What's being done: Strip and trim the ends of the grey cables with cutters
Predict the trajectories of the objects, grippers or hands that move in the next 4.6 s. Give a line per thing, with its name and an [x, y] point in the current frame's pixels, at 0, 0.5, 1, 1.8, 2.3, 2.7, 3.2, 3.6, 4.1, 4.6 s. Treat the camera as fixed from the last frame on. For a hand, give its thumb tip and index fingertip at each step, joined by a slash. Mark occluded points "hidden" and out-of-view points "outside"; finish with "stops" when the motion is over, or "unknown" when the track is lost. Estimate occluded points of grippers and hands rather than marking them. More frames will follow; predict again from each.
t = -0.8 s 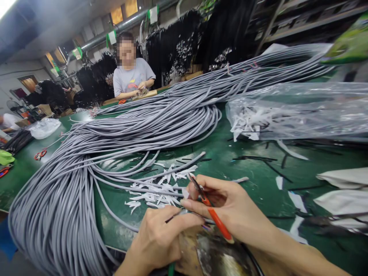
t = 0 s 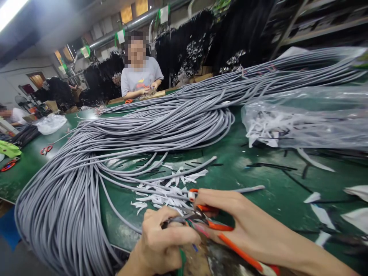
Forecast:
orange-handled cutters: [216, 223] [219, 225] [217, 229] [215, 229] [216, 229] [215, 225] [226, 219] [235, 237] [234, 240] [226, 232]
left hand: [178, 228]/[200, 242] [178, 231]/[199, 241] [184, 235]/[206, 247] [187, 237]/[203, 244] [186, 234]/[202, 245] [181, 229]/[200, 241] [182, 229]/[200, 243] [183, 227]/[205, 248] [186, 227]/[191, 216] [185, 222]/[177, 207]
right hand: [187, 215]/[207, 224] [193, 218]/[220, 227] [195, 223]/[216, 234] [200, 221]/[216, 233] [198, 218]/[226, 231] [201, 214]/[223, 226] [195, 206]/[227, 222] [199, 220]/[205, 227] [202, 224]/[205, 231] [200, 224]/[201, 225]

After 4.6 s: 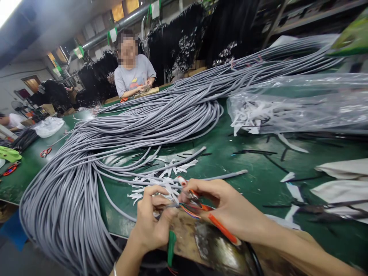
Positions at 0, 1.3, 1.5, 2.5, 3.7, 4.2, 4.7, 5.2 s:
orange-handled cutters: [207, 210] [210, 203] [206, 209] [202, 214] [208, 211] [210, 212] [224, 175] [213, 202]
grey cable with stripped end: [126, 215] [124, 217] [125, 217] [127, 217] [122, 217] [124, 215] [123, 208] [124, 208]
left hand: [174, 206]/[167, 194] [163, 197]/[175, 199] [171, 204]/[185, 213] [176, 209]/[193, 217] [176, 200]/[172, 210] [185, 215]/[178, 196] [174, 202]/[166, 222] [175, 198]/[171, 222]
right hand: [185, 206]/[187, 206] [180, 197]/[188, 203] [178, 204]/[180, 204] [188, 210]/[190, 213] [176, 203]/[189, 204] [184, 212]/[194, 208] [193, 179]/[205, 181] [176, 195]/[202, 198]

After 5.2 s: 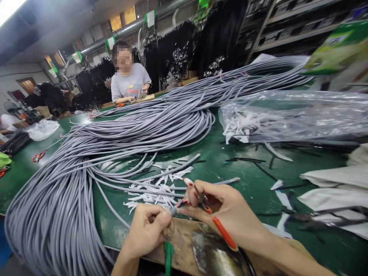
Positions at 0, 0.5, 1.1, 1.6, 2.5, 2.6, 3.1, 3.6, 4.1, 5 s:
orange-handled cutters: [210, 212] [205, 217] [207, 221] [213, 221] [216, 226] [213, 227] [204, 212] [210, 206] [218, 212] [213, 204]
grey cable with stripped end: [120, 219] [124, 221] [123, 221] [125, 223] [127, 225] [127, 226] [127, 229] [123, 224] [127, 227] [124, 223]
left hand: [173, 208]/[168, 234] [174, 206]/[177, 206] [160, 199]/[161, 198] [177, 207]/[178, 212] [180, 211]/[174, 234] [178, 208]/[179, 220] [171, 204]/[180, 205] [174, 201]/[179, 198] [177, 205]/[182, 211] [179, 201]/[177, 205]
right hand: [174, 205]/[199, 207] [179, 207]/[195, 216] [197, 218]/[207, 218] [187, 210]/[199, 218] [196, 215]/[201, 221] [192, 213]/[201, 223] [184, 200]/[188, 207] [179, 200]/[201, 207] [180, 205]/[204, 209] [178, 200]/[197, 204]

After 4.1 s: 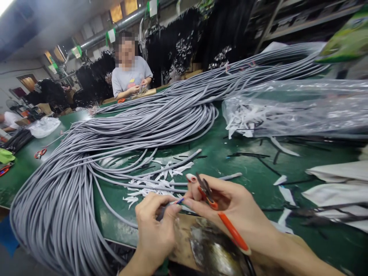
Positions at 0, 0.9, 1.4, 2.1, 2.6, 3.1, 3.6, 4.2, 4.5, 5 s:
orange-handled cutters: [215, 207] [211, 199] [212, 203] [212, 212] [213, 217] [219, 226] [214, 216] [210, 216] [213, 221] [212, 214]
left hand: [175, 200]/[180, 206] [176, 196]/[175, 200] [186, 209]/[181, 194] [180, 203]/[180, 202] [180, 207]/[179, 207] [177, 217]/[177, 212] [175, 209]/[186, 212] [175, 206]/[183, 208] [176, 208]/[188, 219] [171, 198]/[175, 206]
right hand: [177, 200]/[201, 204] [175, 195]/[195, 199] [175, 199]/[198, 203] [184, 196]/[201, 206] [185, 204]/[198, 214] [187, 209]/[200, 220] [190, 203]/[197, 211] [194, 203]/[196, 210] [186, 207]/[195, 215] [179, 199]/[195, 210]

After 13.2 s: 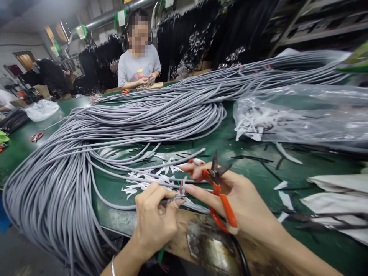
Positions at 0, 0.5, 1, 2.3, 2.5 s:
orange-handled cutters: [217, 190] [213, 215] [219, 210] [210, 186] [206, 186]
left hand: [176, 196]/[179, 204] [170, 194]/[177, 198] [167, 182]/[172, 175] [171, 193]/[176, 187] [167, 191]/[176, 187]
right hand: [183, 183]/[198, 185] [185, 203]/[202, 213] [190, 191]/[200, 200] [175, 185]/[193, 187] [175, 185]/[193, 189]

